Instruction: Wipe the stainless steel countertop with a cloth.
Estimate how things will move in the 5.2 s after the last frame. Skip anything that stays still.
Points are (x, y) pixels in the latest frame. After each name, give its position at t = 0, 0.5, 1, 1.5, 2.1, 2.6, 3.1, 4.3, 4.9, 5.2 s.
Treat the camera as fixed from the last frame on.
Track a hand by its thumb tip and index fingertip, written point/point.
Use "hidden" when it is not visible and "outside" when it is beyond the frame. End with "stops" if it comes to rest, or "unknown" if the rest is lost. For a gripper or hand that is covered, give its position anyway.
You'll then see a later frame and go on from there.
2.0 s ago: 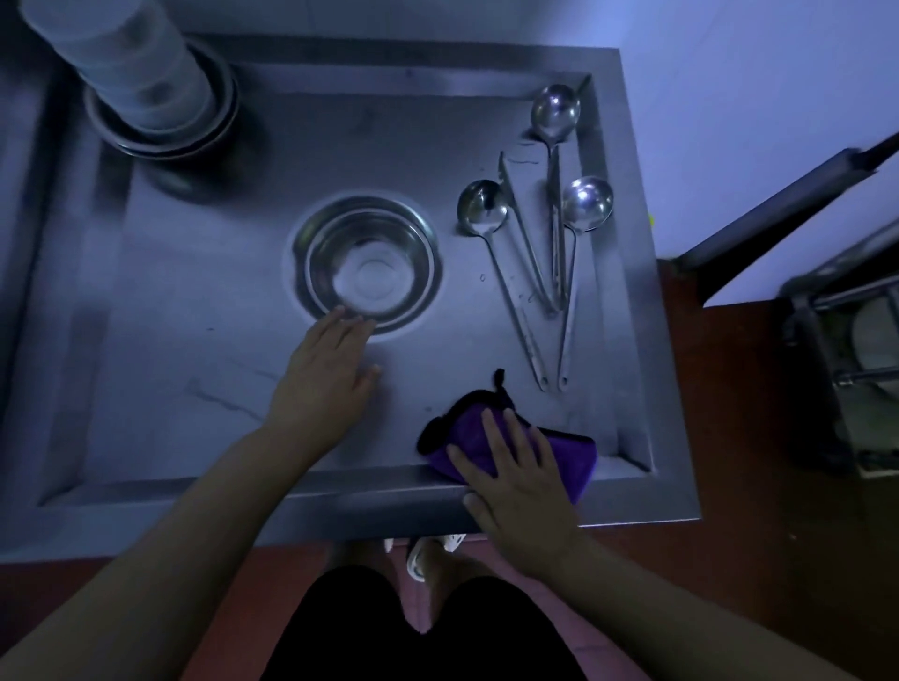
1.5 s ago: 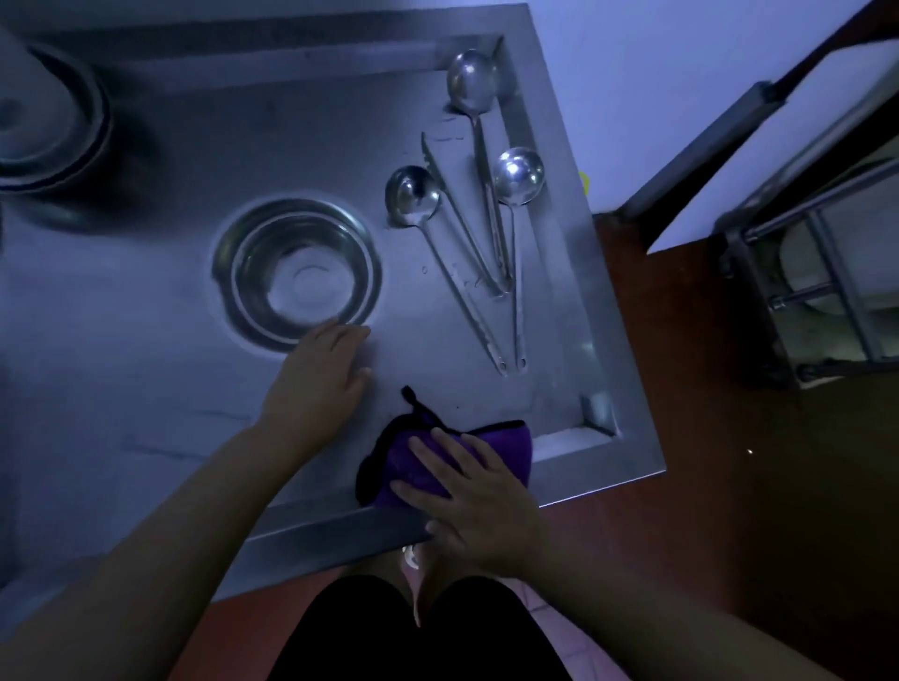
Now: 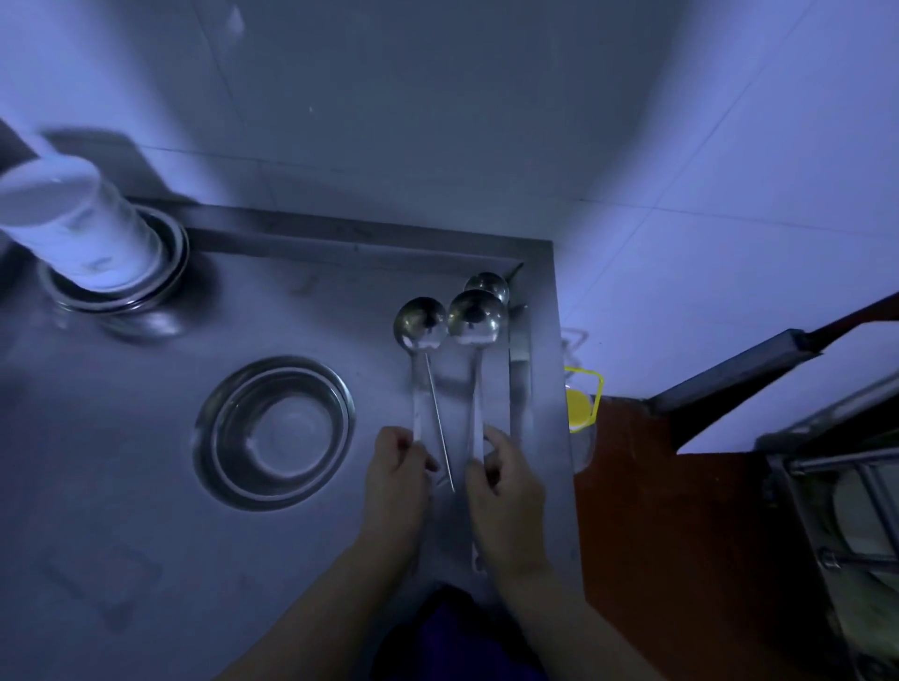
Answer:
purple cloth: (452, 643) (452, 643) (452, 643) (452, 643) (452, 643) (452, 643) (452, 643) (452, 643) (440, 640) (396, 460)
steel ladle: (417, 407) (424, 401) (387, 385) (380, 381) (389, 397) (326, 416) (86, 498) outside outside outside
steel ladle: (478, 404) (429, 397) (389, 380) (382, 378) (393, 394) (331, 413) (88, 494) outside outside outside
smaller steel ladle spoon: (489, 302) (489, 302) (469, 341) (471, 354) (399, 366) (319, 401) outside hidden hidden hidden
steel tongs: (442, 428) (442, 428) (442, 428) (442, 428) (442, 428) (423, 414) (248, 449) (52, 517) stops
left hand: (415, 448)/(420, 457) (428, 432)/(432, 430) (376, 410)/(387, 415) (376, 410)/(387, 413) (389, 429)/(402, 429) (326, 462)/(327, 460) (34, 554)/(42, 575) outside (180, 582)/(202, 554) (222, 566)/(233, 490)
right hand: (473, 462)/(471, 430) (441, 442)/(431, 421) (447, 391)/(471, 364) (478, 364)/(486, 377) (395, 400)/(401, 401) (395, 465)/(454, 417) (212, 533)/(249, 481) (52, 591)/(106, 519) outside/(348, 673) (338, 508)/(329, 468)

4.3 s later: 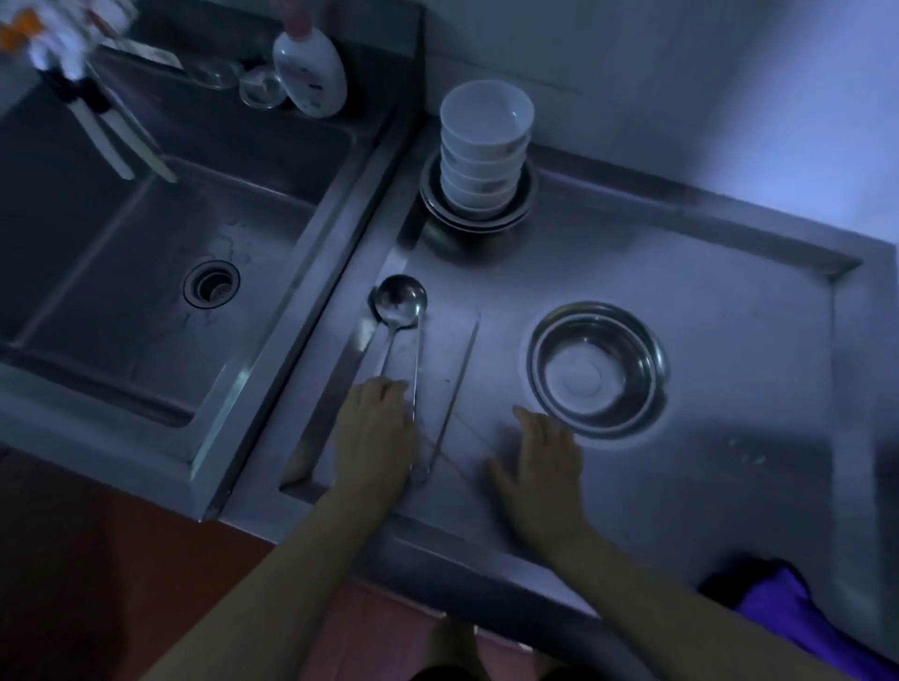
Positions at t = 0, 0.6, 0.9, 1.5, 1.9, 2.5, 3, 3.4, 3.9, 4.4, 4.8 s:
purple cloth: (794, 618) (763, 602) (705, 429) (728, 367) (587, 233) (749, 261) (751, 392) (731, 267) (794, 330) (782, 509) (772, 441)
steel ladle: (382, 368) (368, 346) stops
steel ladle: (385, 365) (370, 344) stops
left hand: (397, 428)/(399, 402) (583, 481)/(575, 462) (579, 477)/(579, 416) (584, 487)/(577, 409) (592, 451)/(603, 368) (657, 422)/(665, 338) (690, 384)/(699, 330) (685, 384)/(699, 331) (684, 412)/(696, 338) (663, 455)/(651, 406) (606, 511)/(570, 472)
right hand: (485, 456)/(515, 412) (729, 637)/(690, 601) (681, 459)/(658, 420) (701, 363)/(700, 337) (571, 248)/(555, 226) (734, 273)/(724, 245) (729, 409)/(713, 371) (722, 291)/(702, 263) (772, 349)/(776, 311) (752, 522)/(754, 477) (742, 447)/(748, 408)

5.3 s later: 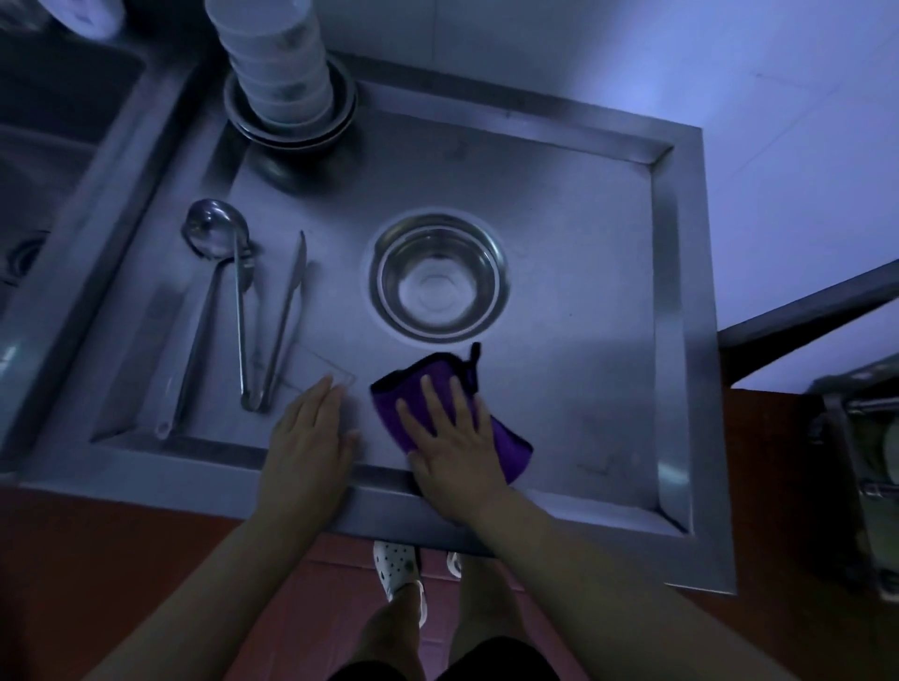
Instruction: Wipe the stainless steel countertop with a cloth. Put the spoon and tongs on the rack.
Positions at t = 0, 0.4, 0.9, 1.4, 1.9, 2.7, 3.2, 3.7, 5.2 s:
purple cloth: (449, 418) (583, 477) (664, 341) (662, 193) (667, 355) (404, 477) (269, 470) (262, 520) (636, 572)
left hand: (347, 435)/(333, 396) (449, 429)/(439, 381) (558, 397)/(568, 343) (570, 350)/(573, 303) (549, 391)/(556, 334) (224, 536)/(238, 474) (98, 604)/(115, 512) (203, 536)/(221, 497) (428, 463)/(411, 441)
right hand: (413, 455)/(400, 405) (560, 519)/(539, 476) (652, 373)/(634, 344) (641, 213)/(634, 186) (655, 384)/(641, 354) (339, 543)/(356, 493) (256, 574)/(214, 511) (273, 573)/(238, 515) (616, 458)/(595, 442)

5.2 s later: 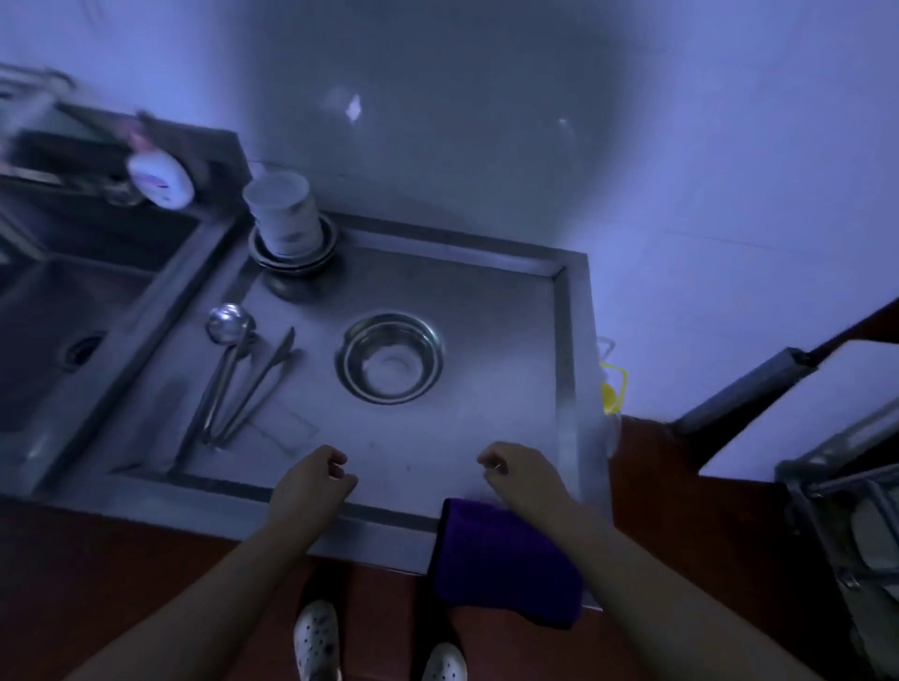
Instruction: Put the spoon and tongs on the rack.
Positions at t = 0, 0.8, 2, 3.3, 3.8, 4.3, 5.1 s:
steel ladle: (215, 376) (220, 375) (188, 370) hidden hidden hidden hidden
steel ladle: (218, 375) (224, 372) (192, 368) hidden hidden hidden hidden
steel tongs: (246, 386) (246, 386) (284, 393) hidden hidden hidden hidden
left hand: (352, 475)/(342, 461) (216, 385)/(188, 381) (150, 407)/(157, 411) unknown
right hand: (489, 470)/(478, 461) (275, 404)/(266, 405) (274, 385)/(278, 388) unknown

